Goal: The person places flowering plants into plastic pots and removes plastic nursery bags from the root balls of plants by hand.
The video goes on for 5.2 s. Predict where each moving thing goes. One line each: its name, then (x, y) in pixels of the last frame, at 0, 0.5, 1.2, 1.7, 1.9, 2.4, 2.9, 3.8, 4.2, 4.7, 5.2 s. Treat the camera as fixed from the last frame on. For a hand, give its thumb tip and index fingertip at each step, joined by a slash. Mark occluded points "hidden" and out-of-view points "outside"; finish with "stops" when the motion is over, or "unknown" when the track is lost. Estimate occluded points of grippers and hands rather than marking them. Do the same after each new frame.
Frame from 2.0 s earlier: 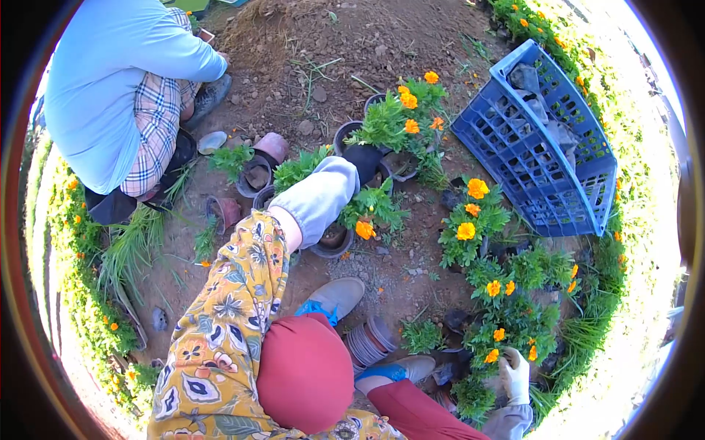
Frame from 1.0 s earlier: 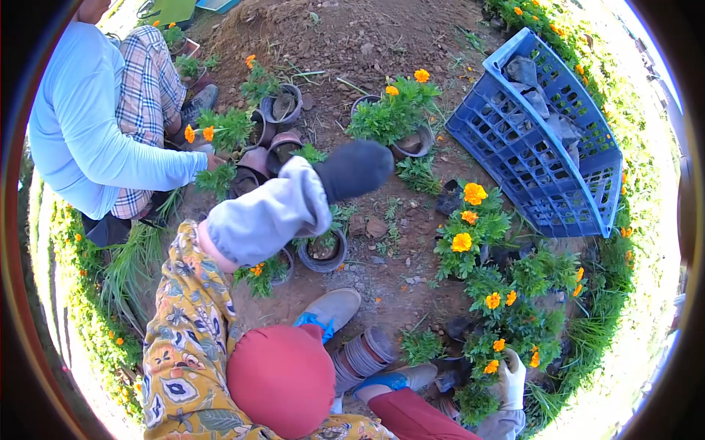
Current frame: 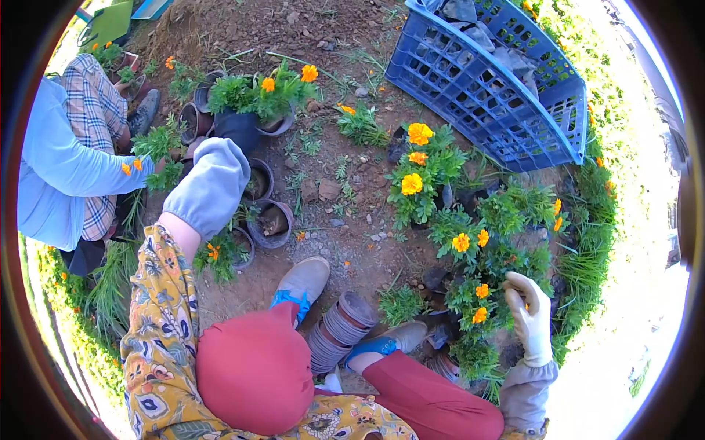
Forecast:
marigold seedling with two blooms: (457, 233) (455, 234) (398, 262) (384, 261) (384, 252) (387, 250) (379, 249) (302, 278) stops
orange marigold seedling: (414, 195) (414, 195) (414, 195) (414, 195) (414, 195) (414, 195) (414, 195) (386, 241) (385, 239) (403, 257) (387, 293)
orange marigold seedling: (434, 157) (434, 157) (434, 157) (434, 157) (434, 157) (434, 157) (434, 157) (434, 157) (434, 157) (434, 157) (397, 154)
black plastic nursery bags: hidden hidden (361, 243) (350, 240) (367, 232) (363, 229) (345, 217) (334, 254) (345, 241) (337, 204) (339, 225)
left hand: (217, 176)/(221, 151) (262, 156)/(256, 147) (352, 223)/(365, 221) (341, 228)/(350, 221) (347, 230)/(355, 221) (342, 219)/(352, 215) (332, 198)/(341, 192) (349, 223)/(356, 217) (347, 208)/(359, 206) (327, 183)/(336, 186) (340, 197)/(346, 205)
right hand: (507, 296)/(507, 281) (425, 228)/(427, 223) (369, 251)/(374, 237) (381, 237)/(369, 226) (391, 234)/(379, 225) (395, 238)/(384, 232) (397, 245)/(387, 236) (398, 233)/(387, 225) (383, 228)/(369, 222) (403, 243)/(388, 238) (414, 179)/(428, 170)

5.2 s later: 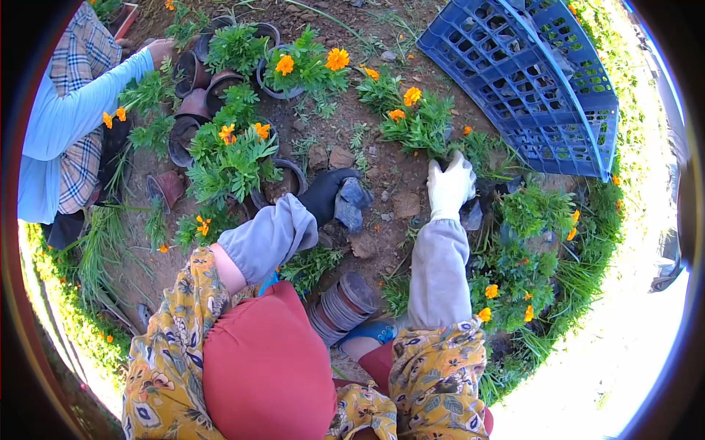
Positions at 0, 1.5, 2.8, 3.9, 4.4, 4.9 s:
orange marigold seedling: (426, 132) (424, 237) (414, 239) (410, 184) stops
leafy marigold seedling: (383, 97) (383, 97) (383, 97) (401, 111) (475, 140) (455, 152)
black plastic nursery bags: (351, 203) (345, 243) (338, 235) (347, 185) (381, 186) (387, 179)
left hand: (357, 172)/(362, 182) (379, 203)/(375, 213) (371, 208)/(369, 207) (355, 156)/(362, 152) (404, 160)/(403, 158) (418, 139)/(418, 133)
right hand: (440, 162)/(455, 155) (431, 221)/(418, 205) (416, 226)/(402, 213) (426, 137)/(432, 128) (448, 146)/(445, 146) (439, 146)/(429, 132)

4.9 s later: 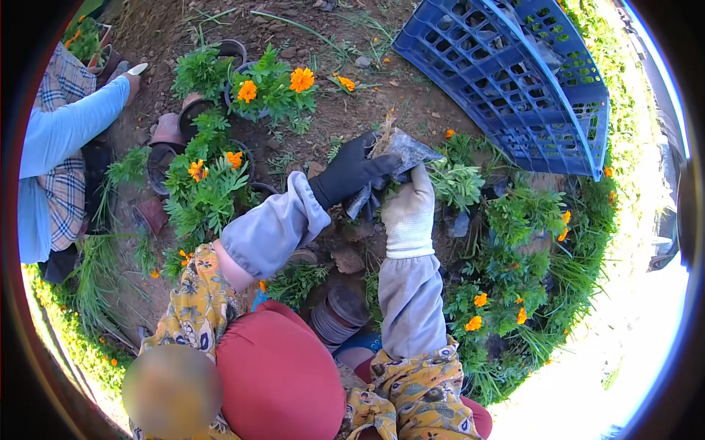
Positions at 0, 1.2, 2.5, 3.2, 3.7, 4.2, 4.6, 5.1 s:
leafy marigold seedling: (433, 170) (409, 158) stops
marigold seedling with small blooms: (463, 165) (461, 179) (417, 245) (416, 241) (416, 235) (410, 226) stops
bushy marigold seedling: (512, 214) (512, 214) (512, 214) (512, 214) (512, 214) (514, 212) (436, 238) (411, 227)
black plastic nursery bags: (365, 199) (316, 159) (355, 259) (349, 271) (341, 184) (316, 216) (351, 273) (344, 262)
left hand: (394, 156)/(395, 147) (297, 118)/(337, 127) (372, 230)/(369, 210) (377, 246)/(374, 242) (326, 160)/(335, 152) (337, 185)/(346, 184) (393, 242)/(392, 202) (370, 223)/(365, 211)
right hand: (417, 161)/(406, 147) (446, 219)/(466, 216) (401, 232)/(392, 217) (412, 236)/(400, 221) (426, 235)/(420, 223) (501, 196)/(490, 185) (437, 227)/(420, 213) (419, 222)/(401, 206)

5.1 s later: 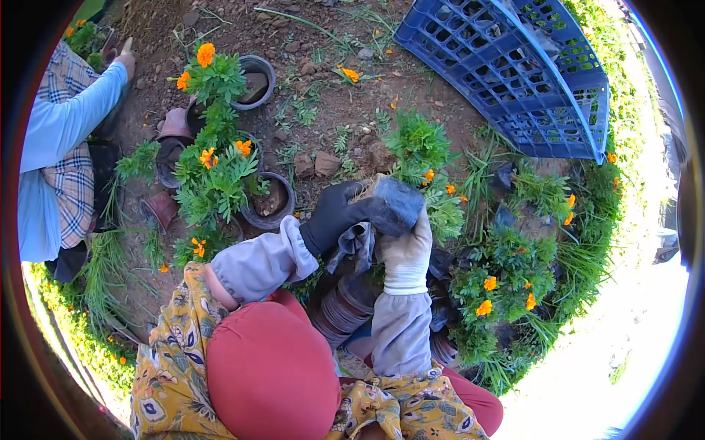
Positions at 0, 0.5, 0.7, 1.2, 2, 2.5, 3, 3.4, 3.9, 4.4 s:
bushy marigold seedling: (419, 209) (418, 217) (418, 217) (418, 184) stops
marigold seedling with two blooms: (540, 191) (540, 191) (540, 191) (542, 191) (452, 224) (432, 219) (461, 228) (448, 228) (464, 214) (465, 219)
black plastic nursery bags: (354, 245) (358, 245) (353, 242) (325, 182) (363, 265) (357, 265) (368, 271) (378, 277) (506, 15) hidden
left hand: (378, 205)/(373, 195) (385, 210)/(379, 197) (371, 196)/(369, 186) (327, 144)/(326, 140) (398, 229)/(399, 205) (385, 240)/(373, 230) (406, 250)/(389, 230) (398, 251)/(388, 247) outside (561, 45)/(556, 40)
right hand: (426, 205)/(408, 190) (413, 212)/(405, 198) (422, 210)/(409, 197) (512, 186)/(509, 185) (437, 216)/(423, 201) (430, 214)/(414, 204) (458, 217)/(449, 208) (459, 220)/(446, 208) (467, 209)/(461, 202) (473, 214)/(466, 204)

